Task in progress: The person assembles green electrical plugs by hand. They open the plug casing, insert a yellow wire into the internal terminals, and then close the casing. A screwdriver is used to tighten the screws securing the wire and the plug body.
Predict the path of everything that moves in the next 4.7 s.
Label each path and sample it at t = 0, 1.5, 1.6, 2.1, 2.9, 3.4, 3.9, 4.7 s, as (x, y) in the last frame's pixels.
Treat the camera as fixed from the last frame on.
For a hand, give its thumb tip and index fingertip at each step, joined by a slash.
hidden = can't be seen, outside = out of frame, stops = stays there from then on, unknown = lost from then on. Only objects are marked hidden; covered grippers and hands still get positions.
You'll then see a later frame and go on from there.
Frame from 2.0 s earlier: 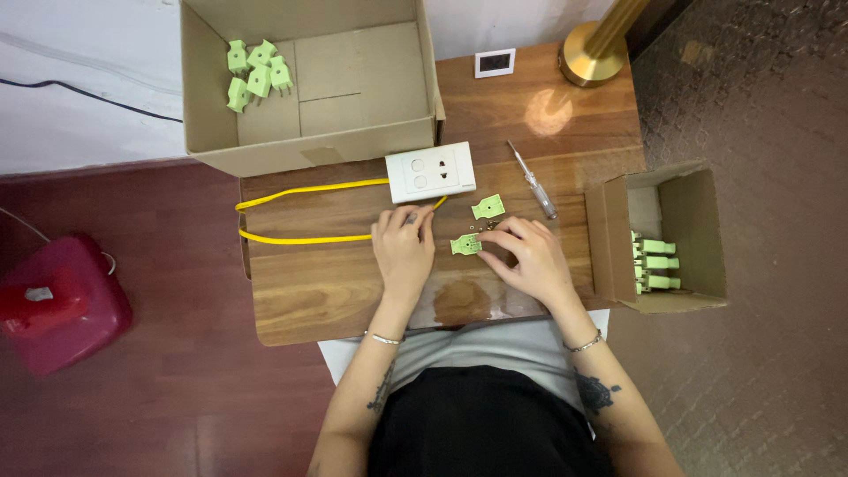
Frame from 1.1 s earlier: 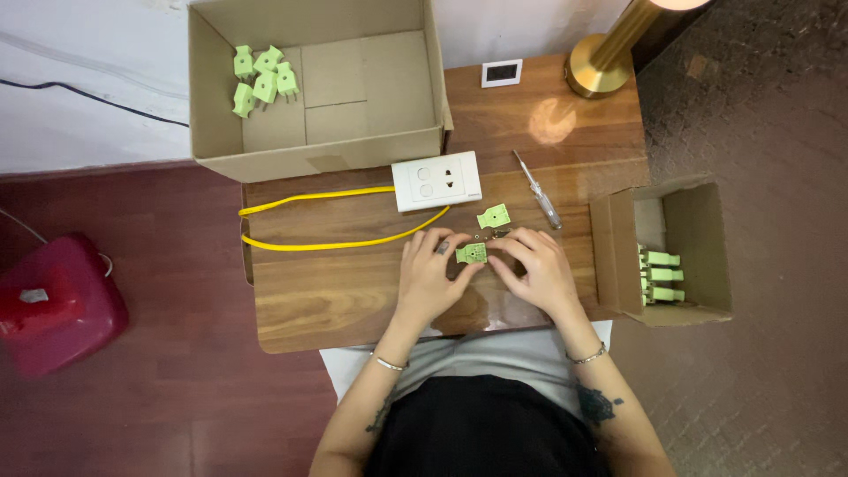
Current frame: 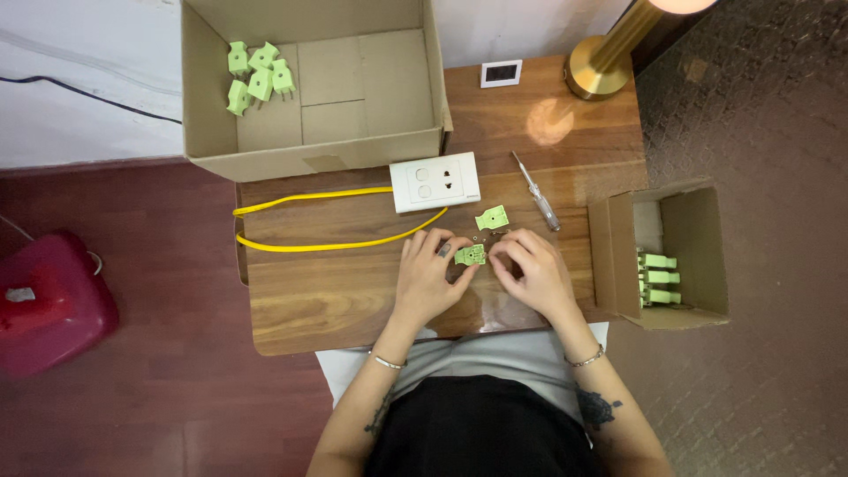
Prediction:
small metal plug prong: (493, 240) (489, 258) stops
small metal plug prong: hidden (497, 235) (497, 238) (487, 250) stops
right hand: (494, 260)/(492, 254) (507, 239)/(507, 238) (505, 241)/(505, 241) (494, 252)/(492, 251) (504, 237)/(503, 229) (500, 239)/(499, 228) (509, 236)/(505, 224) (500, 239)/(501, 217)

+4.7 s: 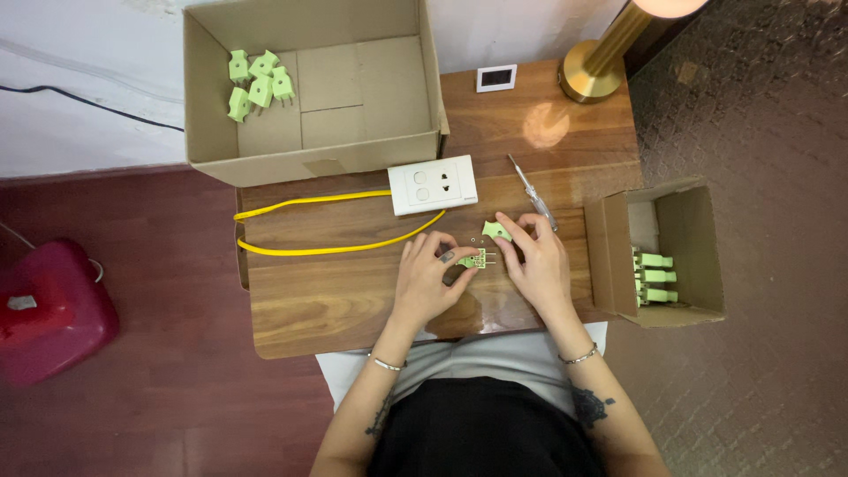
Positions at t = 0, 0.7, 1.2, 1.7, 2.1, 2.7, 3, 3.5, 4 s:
green plug cover half: (497, 231) (498, 231) (493, 241) (475, 257) stops
left hand: (475, 271)/(475, 256) (474, 271)/(474, 256) (470, 274)/(472, 245) (466, 275)/(461, 238) (465, 276)/(464, 237) (469, 272)/(470, 249) (470, 264)/(468, 255) stops
right hand: (498, 240)/(499, 217) (497, 244)/(505, 220) (492, 255)/(496, 230) (480, 268)/(478, 247) stops

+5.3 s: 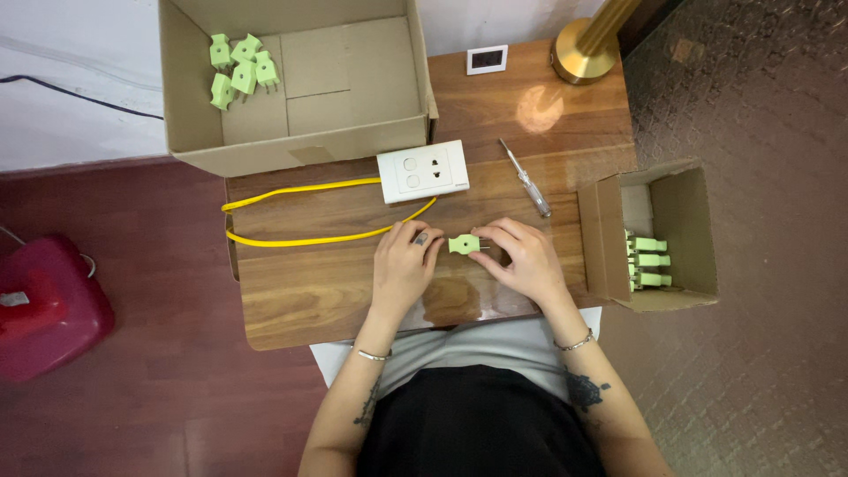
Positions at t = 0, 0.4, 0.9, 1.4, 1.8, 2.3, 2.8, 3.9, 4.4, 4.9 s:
green plug base half: (464, 245) (464, 245) (472, 244) (468, 245) (467, 246) (472, 253) (463, 228) stops
green plug cover half: (464, 244) (464, 244) (473, 242) (468, 242) (467, 243) (472, 251) (464, 228) stops
left hand: (439, 240)/(438, 238) (442, 241)/(441, 239) (464, 249)/(465, 245) (460, 256)/(462, 252) (457, 257)/(464, 248) (453, 261)/(466, 251) (461, 242)/(459, 225) (459, 233)/(459, 221) (460, 239)/(459, 222) (461, 240)/(460, 224)
right hand: (473, 253)/(474, 235) (474, 254)/(474, 235) (474, 254)/(474, 236) (474, 254)/(474, 237) (475, 256)/(474, 237) (474, 261)/(476, 245) (493, 234)/(488, 219) (481, 230)/(474, 231) (482, 233)/(476, 231) (473, 231)/(472, 233)

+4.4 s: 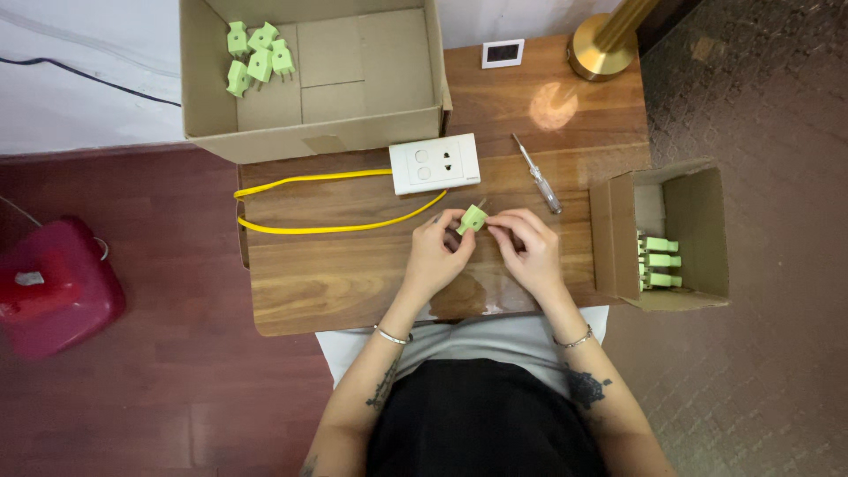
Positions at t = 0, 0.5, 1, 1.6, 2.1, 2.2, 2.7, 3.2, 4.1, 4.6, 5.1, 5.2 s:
green plug base half: (472, 220) (471, 221) (472, 225) (475, 221) (463, 207) (460, 205) (461, 207) stops
green plug cover half: (473, 220) (472, 221) (474, 225) (477, 221) (463, 207) (461, 205) (462, 207) stops
clear-handled screwdriver: (537, 175) (537, 175) (537, 175) (537, 175) (538, 175) (537, 173) (541, 214) (504, 244) stops
left hand: (469, 233)/(469, 216) (470, 235)/(470, 219) (471, 240)/(474, 222) (470, 235)/(473, 219) (457, 222)/(457, 209) (456, 218)/(454, 207) (458, 220)/(455, 207) (462, 225)/(459, 215) stops
right hand: (491, 227)/(486, 225) (483, 225)/(481, 227) (478, 231)/(481, 232) (483, 226)/(489, 223) (540, 197)/(554, 185) (541, 198)/(553, 191) (547, 229)/(554, 221) (517, 262)/(514, 254) (516, 261)/(513, 248) (517, 251)/(518, 235) stops

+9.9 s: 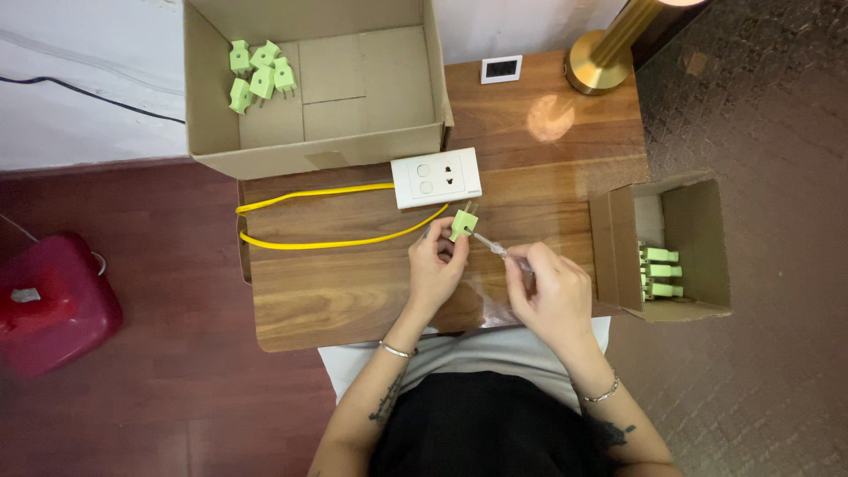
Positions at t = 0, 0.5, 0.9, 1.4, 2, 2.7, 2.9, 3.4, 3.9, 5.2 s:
right hand: (510, 262)/(510, 258) (508, 266)/(506, 258) (509, 258)/(515, 259) (514, 266)/(515, 257) (511, 256)/(519, 257) (508, 266)/(512, 263) (503, 263)/(511, 261) (499, 264)/(514, 256) (506, 273)/(510, 264) (493, 259)/(506, 260)

